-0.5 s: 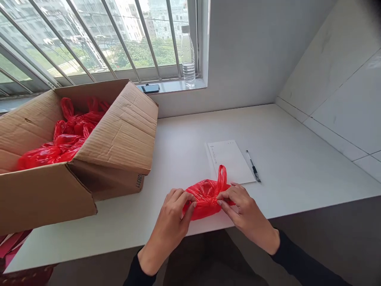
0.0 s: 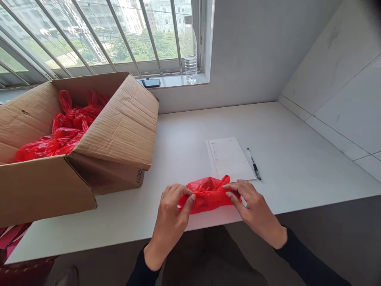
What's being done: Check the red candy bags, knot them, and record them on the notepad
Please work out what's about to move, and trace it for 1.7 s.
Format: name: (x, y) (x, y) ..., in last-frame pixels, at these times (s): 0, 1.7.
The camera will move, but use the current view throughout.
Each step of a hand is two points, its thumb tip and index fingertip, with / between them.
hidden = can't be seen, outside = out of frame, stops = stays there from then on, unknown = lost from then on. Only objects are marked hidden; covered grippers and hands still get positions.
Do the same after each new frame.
left hand: (194, 196)/(194, 201) (190, 212)/(182, 209)
right hand: (228, 196)/(223, 190) (244, 224)/(240, 214)

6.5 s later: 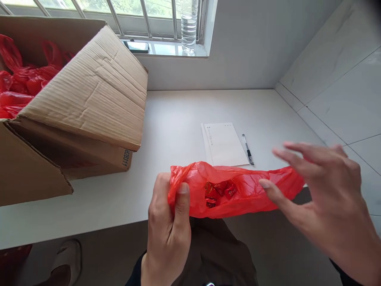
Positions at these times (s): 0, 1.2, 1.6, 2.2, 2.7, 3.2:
red plastic candy bag: (223, 191) (250, 193) (236, 191) (220, 183) (216, 179) (212, 182)
left hand: (185, 185)/(189, 187) (259, 195)/(258, 189) (235, 169)/(237, 194) (198, 181)/(222, 162) (187, 172)/(206, 152) (204, 180)/(209, 157)
right hand: (269, 182)/(273, 154) (249, 187)/(231, 163) (248, 160)/(242, 166) (227, 148)/(211, 158) (228, 152)/(223, 159) (222, 164)/(216, 157)

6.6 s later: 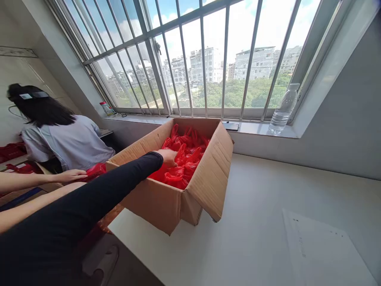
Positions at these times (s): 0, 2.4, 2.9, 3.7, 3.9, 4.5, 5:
clear pen with black grip: hidden hidden hidden outside outside outside (376, 237)
black pen cap: hidden hidden hidden outside outside (315, 280) (323, 280)
left hand: (181, 161)/(180, 157) (170, 153)/(169, 149) (180, 143)/(178, 140) outside outside outside (322, 282)/(325, 285)

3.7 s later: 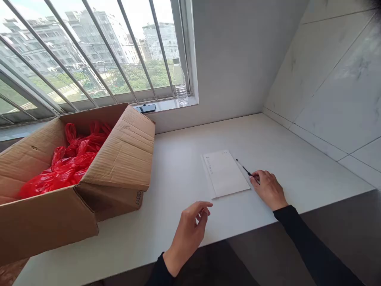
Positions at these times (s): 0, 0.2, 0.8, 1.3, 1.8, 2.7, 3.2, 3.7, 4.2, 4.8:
clear pen with black grip: (246, 170) (242, 166) (221, 176) (230, 155) (234, 156) (234, 155) (234, 162) (232, 161) (228, 166) (228, 166)
black pen cap: (256, 179) (245, 181) (210, 190) (215, 186) (217, 185) stops
left hand: (206, 210)/(214, 208) (215, 205)/(222, 205) (213, 193)/(209, 201) (214, 189)/(216, 189) (215, 188)/(218, 186) stops
right hand: (252, 177)/(253, 178) (246, 175)/(246, 175) (214, 177)/(213, 185) (221, 154)/(221, 158) (223, 157)/(222, 160) (224, 156)/(223, 158) (222, 163)/(218, 163) (221, 165)/(218, 165) (218, 172)/(213, 171) (217, 171)/(214, 171)

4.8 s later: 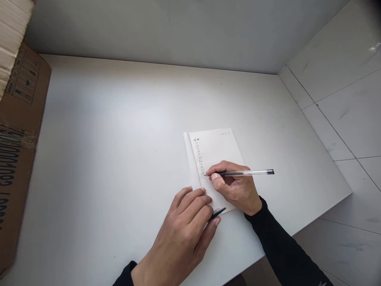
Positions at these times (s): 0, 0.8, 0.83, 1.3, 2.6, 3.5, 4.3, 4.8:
clear pen with black grip: (239, 173) (238, 174) (238, 174) (239, 173) (233, 184) (271, 181) (261, 163) (259, 164)
black pen cap: (218, 212) (219, 212) (219, 212) (219, 212) (202, 204) (240, 201) (266, 178) (268, 181)
left hand: (213, 219)/(220, 214) (213, 218)/(220, 215) (213, 218)/(220, 215) (213, 219)/(219, 214) (202, 206)/(208, 205) (203, 221)/(211, 207) outside outside
right hand: (213, 176)/(207, 177) (214, 176)/(207, 177) (214, 176)/(207, 177) (214, 176)/(209, 178) (216, 192)/(211, 194) (266, 178)/(242, 191) (262, 174)/(261, 166) (263, 175)/(263, 166)

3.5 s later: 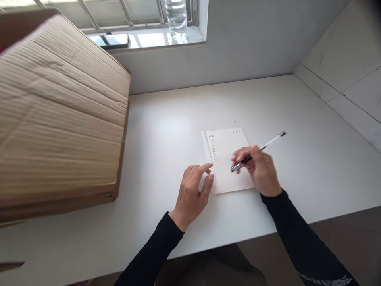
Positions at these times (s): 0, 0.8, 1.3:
clear pen with black grip: (258, 153) (270, 152) (269, 153)
black pen cap: (236, 168) (277, 166) (276, 167)
left hand: (211, 181)/(216, 171) (164, 235)/(170, 226) (152, 223)/(161, 223)
right hand: (253, 150)/(239, 162) (271, 161)/(271, 155) (271, 161)/(274, 155)

